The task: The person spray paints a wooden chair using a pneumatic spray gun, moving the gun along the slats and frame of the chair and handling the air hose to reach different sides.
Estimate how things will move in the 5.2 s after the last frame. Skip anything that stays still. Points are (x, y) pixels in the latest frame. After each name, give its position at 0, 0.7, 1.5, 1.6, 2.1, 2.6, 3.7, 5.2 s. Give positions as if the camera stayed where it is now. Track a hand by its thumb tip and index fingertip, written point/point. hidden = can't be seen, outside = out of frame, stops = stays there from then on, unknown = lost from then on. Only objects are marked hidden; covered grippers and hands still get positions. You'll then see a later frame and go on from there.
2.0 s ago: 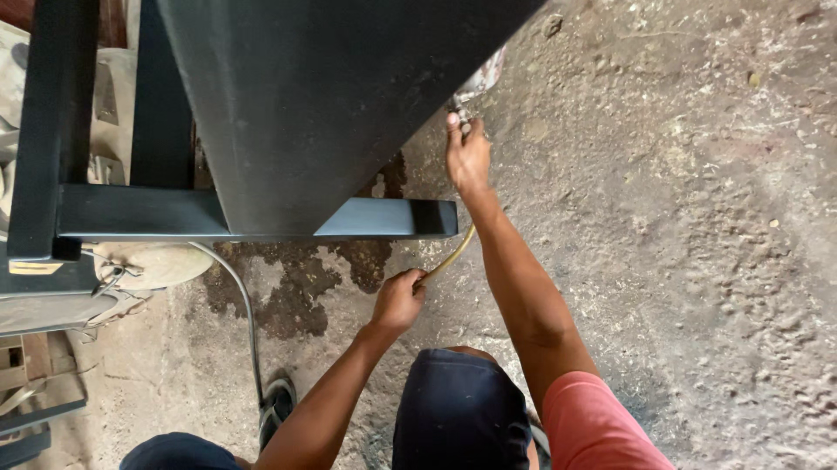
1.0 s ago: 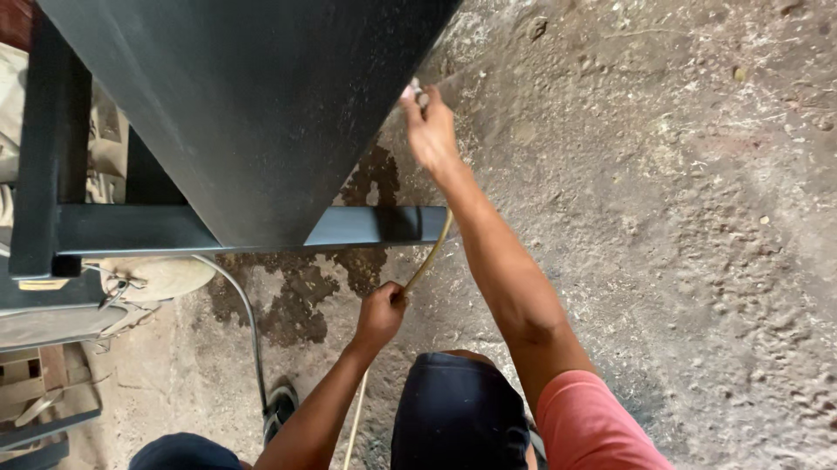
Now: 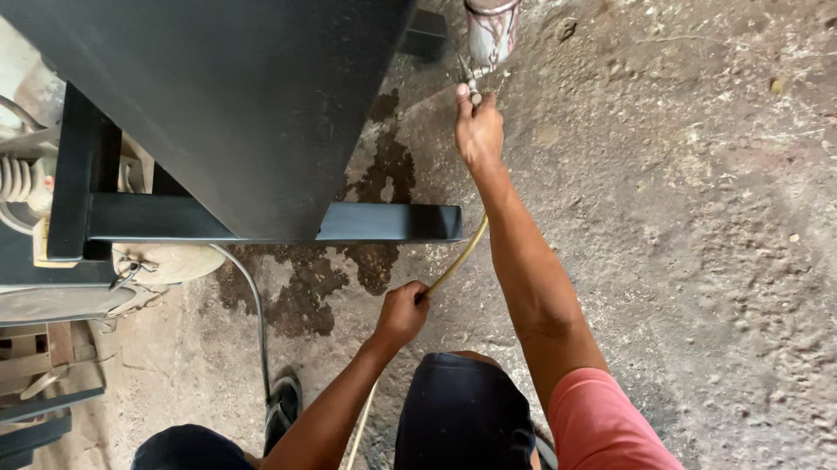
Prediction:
metal spray gun with paint cup: (477, 68) (508, 241) (422, 92) (428, 93) (440, 91) (456, 70) hidden hidden
yellow air hose: (451, 268) (583, 397) (416, 282) (416, 282) (432, 276) (446, 278) outside hidden
left hand: (427, 300)/(428, 297) (510, 403)/(507, 400) (388, 310)/(389, 302) (389, 309)/(390, 302) (402, 303)/(405, 294) (409, 307)/(415, 298) outside unknown
right hand: (459, 86)/(473, 103) (524, 277)/(533, 268) (412, 119)/(433, 121) (415, 120)/(437, 124) (429, 113)/(447, 118) (446, 95)/(456, 103) unknown

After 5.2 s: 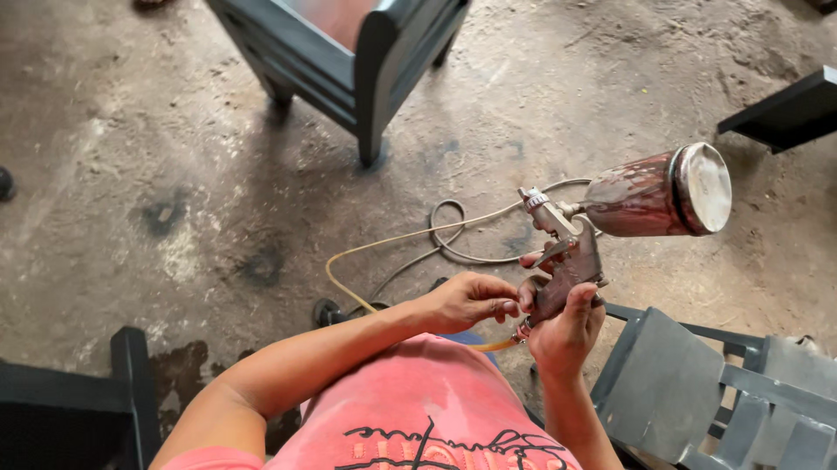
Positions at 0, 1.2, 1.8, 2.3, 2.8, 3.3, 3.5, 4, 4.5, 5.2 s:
metal spray gun with paint cup: (582, 228) outside outside outside outside outside outside outside outside outside
yellow air hose: (333, 264) (517, 33) (562, 1) (639, 91) (665, 137) (705, 115) (788, 66) outside (776, 40) (783, 111)
left hand: (513, 307)/(525, 307) (672, 7)/outside outside (622, 172)/(621, 170) (734, 188)/(730, 193) (758, 167)/(742, 178) (820, 107)/(806, 120) outside (755, 39)/(734, 43) outside
right hand: (600, 291)/(557, 252) outside outside outside outside outside outside outside outside outside

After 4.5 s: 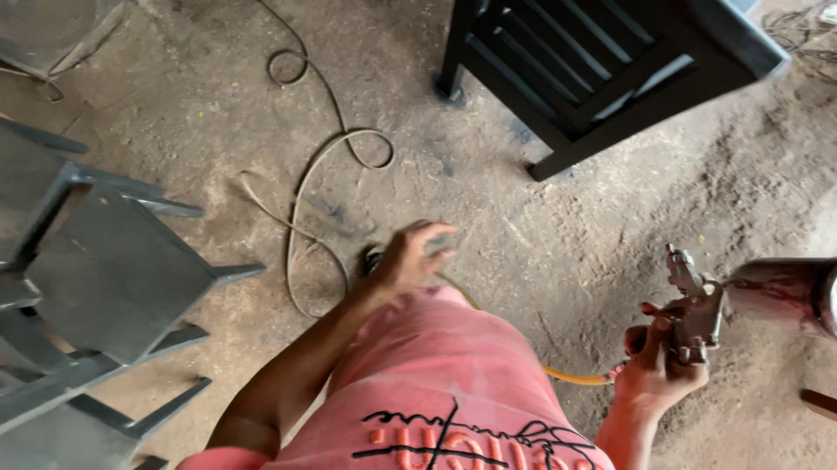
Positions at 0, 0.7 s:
metal spray gun with paint cup: (709, 298) (546, 98)
yellow air hose: (451, 285) (315, 82)
left hand: (453, 251)/(453, 230) (471, 223)/(489, 208)
right hand: (662, 315)/(664, 307) (488, 142)/(510, 119)

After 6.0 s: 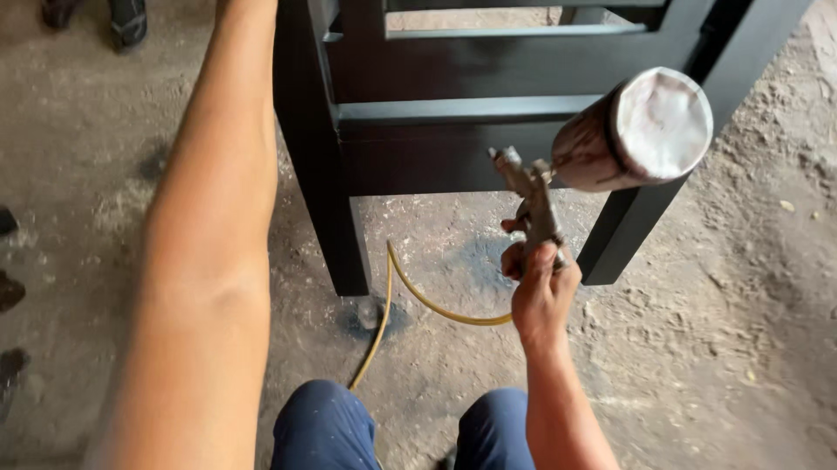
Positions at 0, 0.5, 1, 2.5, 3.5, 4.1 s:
metal spray gun with paint cup: (556, 183) (528, 176) (617, 168) (581, 96) (493, 95) (664, 35)
yellow air hose: (392, 261) (407, 295) (435, 273) (418, 251) (396, 275) (435, 257)
black slatted wooden chair: hidden hidden (484, 106) (492, 113) (509, 118) (498, 123)
right hand: (546, 246)/(511, 227) (518, 236)/(489, 218) (595, 224)/(575, 217) (563, 155)/(548, 154) (488, 178)/(469, 140) (648, 96)/(619, 103)

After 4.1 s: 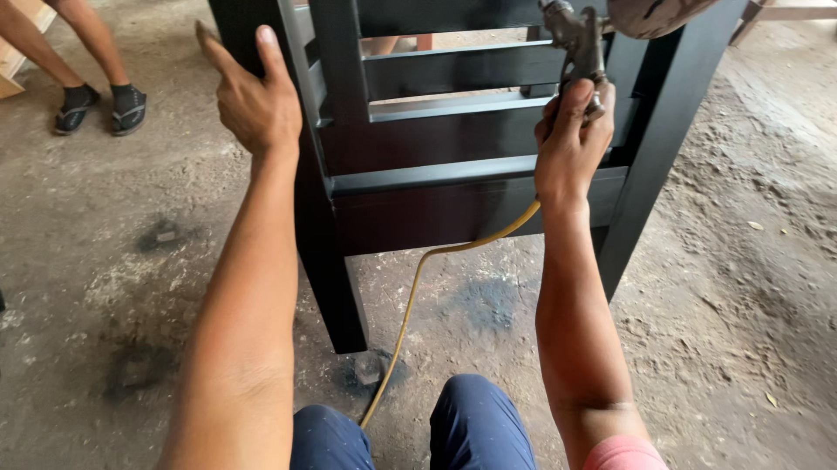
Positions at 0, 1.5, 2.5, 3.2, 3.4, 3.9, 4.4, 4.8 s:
metal spray gun with paint cup: (588, 37) outside outside outside outside outside outside outside
yellow air hose: (422, 258) (407, 264) (413, 266) (436, 262) (420, 258) (373, 267) (411, 262) (464, 255)
black slatted wooden chair: (471, 144) (460, 139) (436, 139) (463, 135) (464, 135) (492, 126) (470, 138) (470, 139)
left hand: (265, 33)/(191, 19) (263, 31)/(188, 24) (266, 34)/(194, 32) (268, 31)/(194, 30) (265, 32)/(193, 31) (269, 33)/(197, 32) (269, 37)/(196, 34) (268, 42)/(192, 38)
right hand: (586, 84)/(567, 101) (558, 34)/(536, 41) outside outside outside outside outside outside

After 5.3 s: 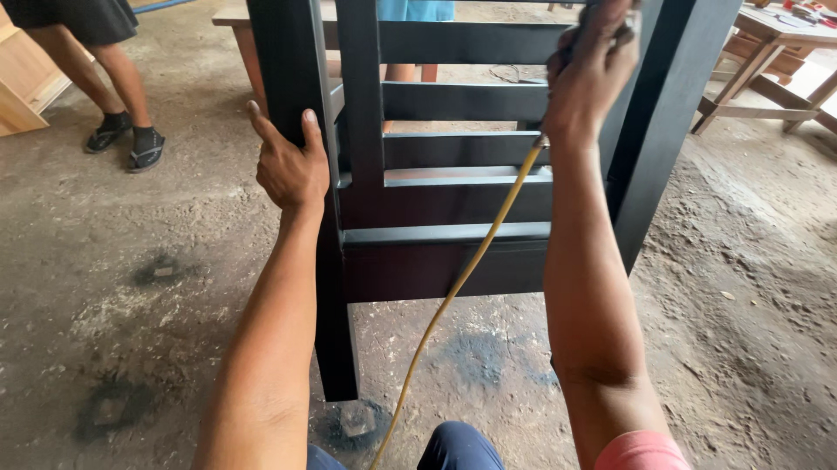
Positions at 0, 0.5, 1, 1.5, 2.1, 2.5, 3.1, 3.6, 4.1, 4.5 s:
metal spray gun with paint cup: (608, 16) (543, 34) (650, 62) (464, 89) (636, 138) (523, 167) (562, 206) (617, 240) (464, 220) (484, 196)
yellow air hose: (447, 302) (428, 315) (449, 318) (406, 312) (453, 319) (420, 317) (438, 315) (453, 310) (424, 328) (419, 313)
left hand: (307, 111)/(245, 104) (306, 111)/(246, 106) (306, 109)/(245, 103) (305, 109)/(242, 103) (298, 112)/(240, 98) (298, 104)/(244, 93) (286, 107)/(281, 127) (277, 113)/(275, 130) (276, 111)/(279, 133) (296, 99)/(271, 110)
right hand: (624, 11)/(591, 29) (541, 43)/(528, 57) (655, 90)/(620, 106) (475, 131)/(465, 140) (618, 170)/(603, 180) (528, 204)/(510, 207) (559, 241)/(548, 250) (607, 273)/(593, 256) (468, 266)/(457, 262) (492, 245)/(481, 243)

